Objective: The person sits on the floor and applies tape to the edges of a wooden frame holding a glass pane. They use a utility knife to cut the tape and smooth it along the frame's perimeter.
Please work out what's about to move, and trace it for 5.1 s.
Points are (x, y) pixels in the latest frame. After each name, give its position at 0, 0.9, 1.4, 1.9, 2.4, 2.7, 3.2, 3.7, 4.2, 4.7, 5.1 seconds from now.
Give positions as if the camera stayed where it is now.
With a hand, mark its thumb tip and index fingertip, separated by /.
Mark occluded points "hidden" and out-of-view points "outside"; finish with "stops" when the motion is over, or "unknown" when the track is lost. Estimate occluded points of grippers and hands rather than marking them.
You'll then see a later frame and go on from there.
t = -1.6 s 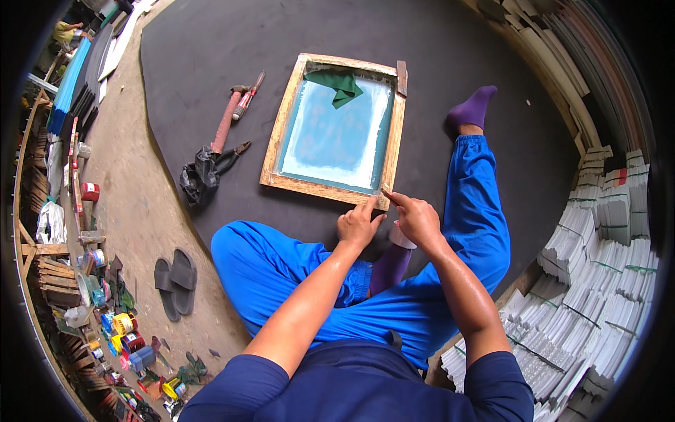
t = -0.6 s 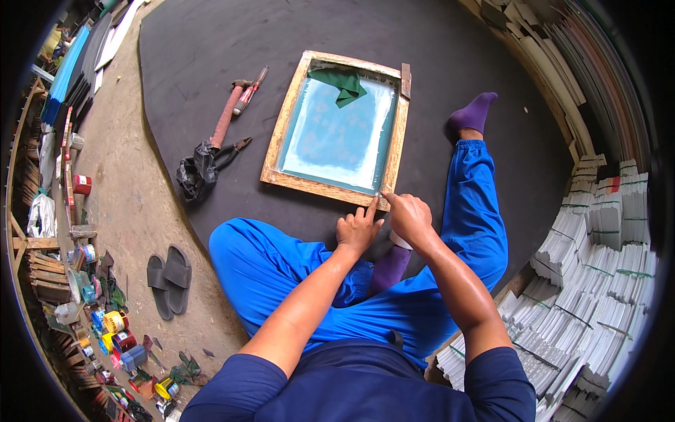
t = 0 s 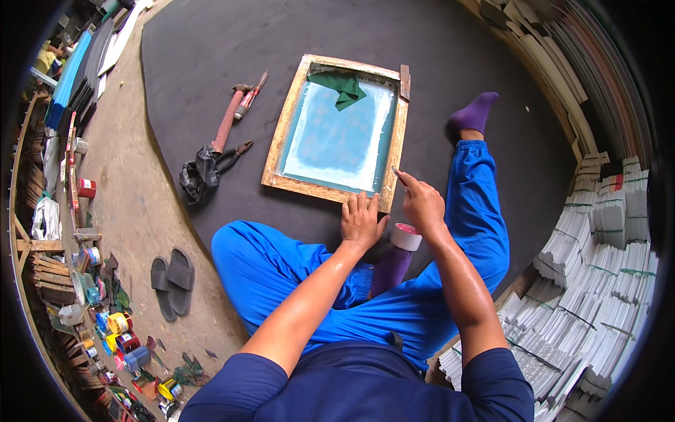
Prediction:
red utility knife: (398, 174) (414, 185) (412, 187) (423, 163) (418, 165) (410, 164) (416, 139) (434, 133) (447, 132) (428, 172) (413, 217)
left hand: (387, 218)/(374, 195) (382, 201)/(371, 194) (382, 197)/(370, 197) (388, 202)/(374, 194) (385, 197)/(375, 193) (297, 159)/(278, 149) (304, 188)/(289, 185) (295, 203)/(309, 177) (327, 203)/(334, 176) (349, 226)/(350, 196) (367, 217)/(367, 212)
right hand: (408, 189)/(402, 176) (421, 195)/(417, 184) (417, 197)/(416, 185) (419, 173)/(423, 170) (401, 172)/(410, 175) (390, 170)/(405, 172) (406, 151)/(415, 146) (429, 135)/(434, 140) (440, 134)/(441, 139) (418, 183)/(421, 183) (406, 231)/(410, 228)

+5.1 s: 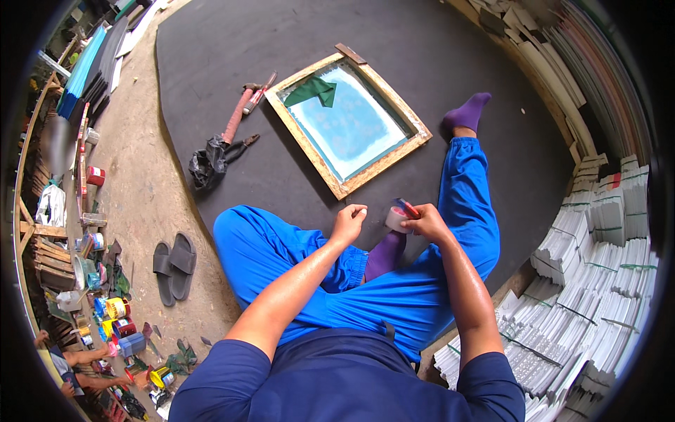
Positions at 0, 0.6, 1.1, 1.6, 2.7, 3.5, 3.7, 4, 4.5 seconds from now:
red utility knife: (408, 209) (417, 198) (412, 201) (412, 205) (402, 202) (377, 229) (376, 229) (379, 231) (363, 181)
roll of clear tape: (399, 219) (385, 205) (391, 213) (402, 221) (391, 221) (400, 221) stops
strip of clear tape: hidden hidden hidden (381, 217) (366, 220) (367, 223) (367, 223) (344, 207) (345, 194)
left hand: (364, 209)/(365, 205) (367, 180)/(373, 188) (378, 199)/(375, 202) (375, 208)/(373, 211) (355, 212)/(354, 216) (358, 215)/(356, 219) (356, 214)/(355, 218) (336, 202)/(336, 204) (340, 195)/(339, 195)
right hand: (401, 222)/(406, 220) (402, 217)/(402, 211) (401, 210)/(405, 213) (405, 217)/(410, 215) (401, 215)/(407, 206) (383, 249)/(382, 228) (380, 249)/(381, 227) (376, 245)/(383, 231) (352, 195)/(358, 194)

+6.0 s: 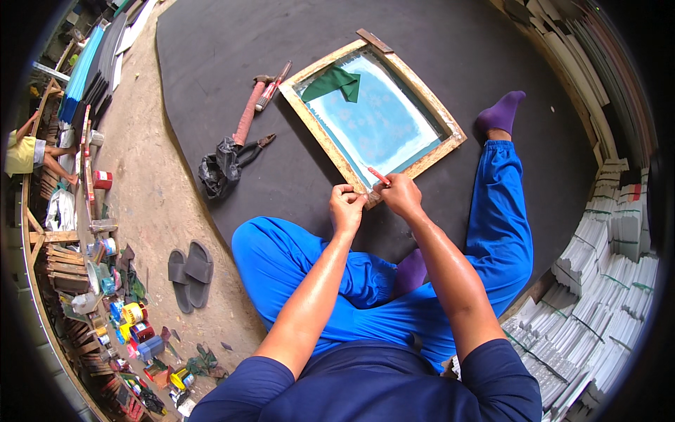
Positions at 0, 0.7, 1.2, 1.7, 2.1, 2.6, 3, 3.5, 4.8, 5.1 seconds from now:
red utility knife: (380, 176) (376, 181) (375, 183) (380, 183) (383, 185) (390, 193) (380, 195) (379, 195) (383, 169) (410, 187)
left hand: (364, 194)/(350, 187) (364, 196)/(354, 189) (364, 196)/(354, 188) (366, 195)/(351, 187) (366, 189)/(346, 189) (366, 190)/(347, 189) (372, 194)/(351, 187) (372, 190)/(354, 188) (372, 191)/(355, 184) (380, 208)/(370, 189)
right hand: (377, 187)/(384, 187) (378, 190)/(384, 188) (378, 190)/(384, 188) (380, 189)/(390, 186) (375, 194)/(398, 187) (382, 201)/(402, 191) (385, 210)/(383, 191) (386, 209)/(382, 193) (387, 185)/(388, 166) (415, 199)/(414, 183)

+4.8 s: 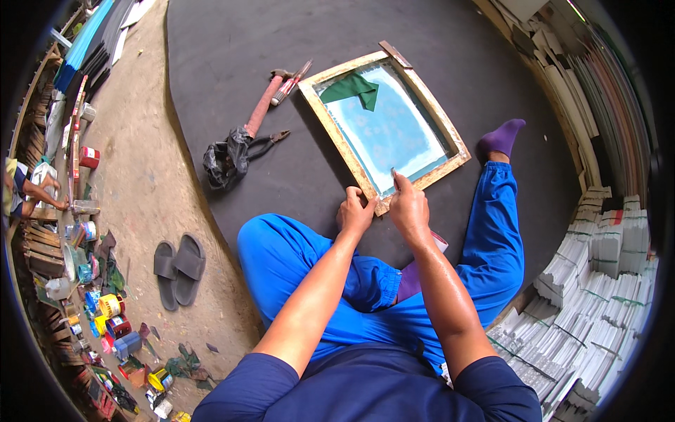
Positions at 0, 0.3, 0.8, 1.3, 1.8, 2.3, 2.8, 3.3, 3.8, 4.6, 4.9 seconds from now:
wooden frame with blue pane: (384, 131) (384, 131) (384, 131) (384, 131) (384, 131) (384, 131) (384, 131) (384, 131) (386, 131) (371, 140) (372, 139)
red utility knife: (395, 178) (419, 198) (423, 193) (425, 193) (431, 192) (431, 193) (427, 195) (423, 197) (441, 172) (448, 147) (386, 183)
left hand: (378, 199)/(362, 190) (385, 216)/(378, 196) (378, 211)/(369, 189) (381, 205)/(370, 194) (375, 212)/(373, 188) (372, 234)/(369, 198) (365, 230)/(361, 196) (366, 229)/(367, 198) (335, 185)/(350, 158) (383, 208)/(379, 182) (326, 189)/(326, 168)
right hand: (398, 194)/(400, 176) (423, 209)/(423, 194) (427, 206)/(428, 190) (427, 205)/(431, 190) (426, 203)/(430, 192) (428, 204)/(430, 197) (423, 204)/(426, 198) (413, 202)/(416, 204) (420, 178)/(438, 184) (437, 156)/(447, 155) (389, 201)/(399, 187)

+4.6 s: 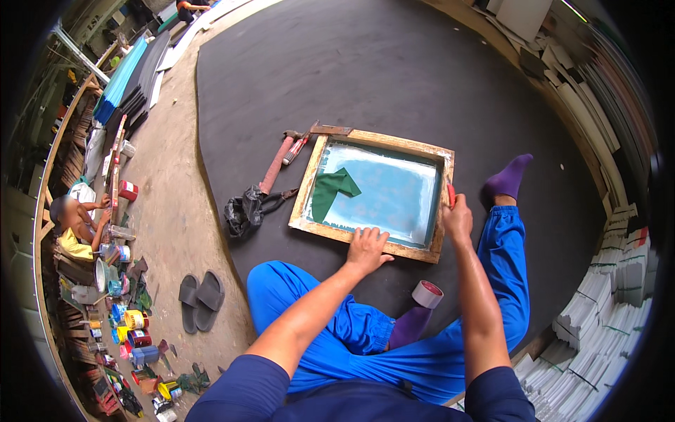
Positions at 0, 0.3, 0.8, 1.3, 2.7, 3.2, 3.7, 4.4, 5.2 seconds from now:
wooden frame with blue pane: (374, 194) (375, 193) (382, 187) (385, 191) (386, 193) (385, 190) (390, 182) (390, 183) (390, 188)
red utility knife: (451, 194) (388, 235) (429, 203) (414, 214) (417, 227) (442, 234) (452, 242) (448, 245) (461, 211)
left hand: (387, 258)/(383, 234) (334, 241)/(333, 222) (389, 254)/(378, 241) (323, 205)/(309, 187) (345, 241)/(338, 222) (357, 269)/(354, 252) (356, 260)/(356, 244) (360, 259)/(358, 243) (361, 267)/(360, 253)
right hand: (440, 205)/(451, 202) (391, 252)/(401, 238) (438, 218)/(438, 212) (417, 227)/(421, 216) (415, 239)/(421, 231) (439, 245)/(444, 238) (446, 250)/(453, 245) (443, 254)/(443, 251) (457, 214)/(475, 201)

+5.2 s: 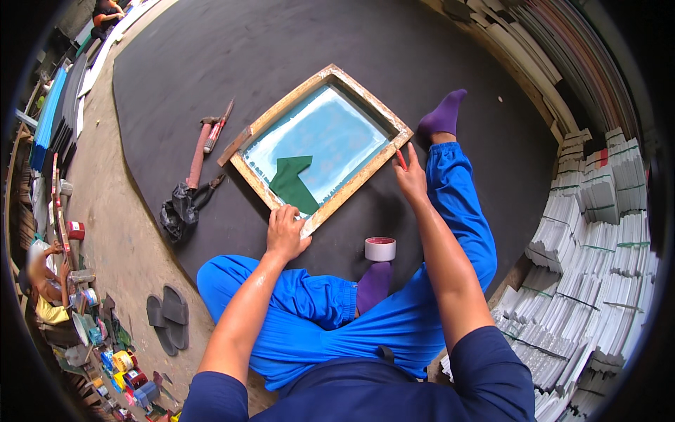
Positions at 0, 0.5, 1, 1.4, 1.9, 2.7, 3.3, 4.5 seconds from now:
red utility knife: (401, 158) (403, 146) (412, 145) (390, 206) (400, 224) (398, 221) (400, 216) (403, 204)
roll of clear tape: (380, 249) (380, 249) (380, 249) (380, 249) (381, 245) (380, 244) (377, 238) (355, 238)
left hand: (310, 237)/(305, 223) (309, 240)/(305, 225) (310, 239)/(307, 222) (330, 232)/(318, 214) (354, 226)/(358, 227) (353, 233)/(364, 231) (363, 233)/(366, 225) (325, 222)/(338, 199)
right hand: (397, 162)/(414, 145) (396, 143)/(406, 136) (405, 142)/(421, 131) (384, 218)/(391, 220) (392, 242)/(393, 240) (393, 233)/(389, 231) (393, 230)/(393, 232) (381, 215)/(375, 212)

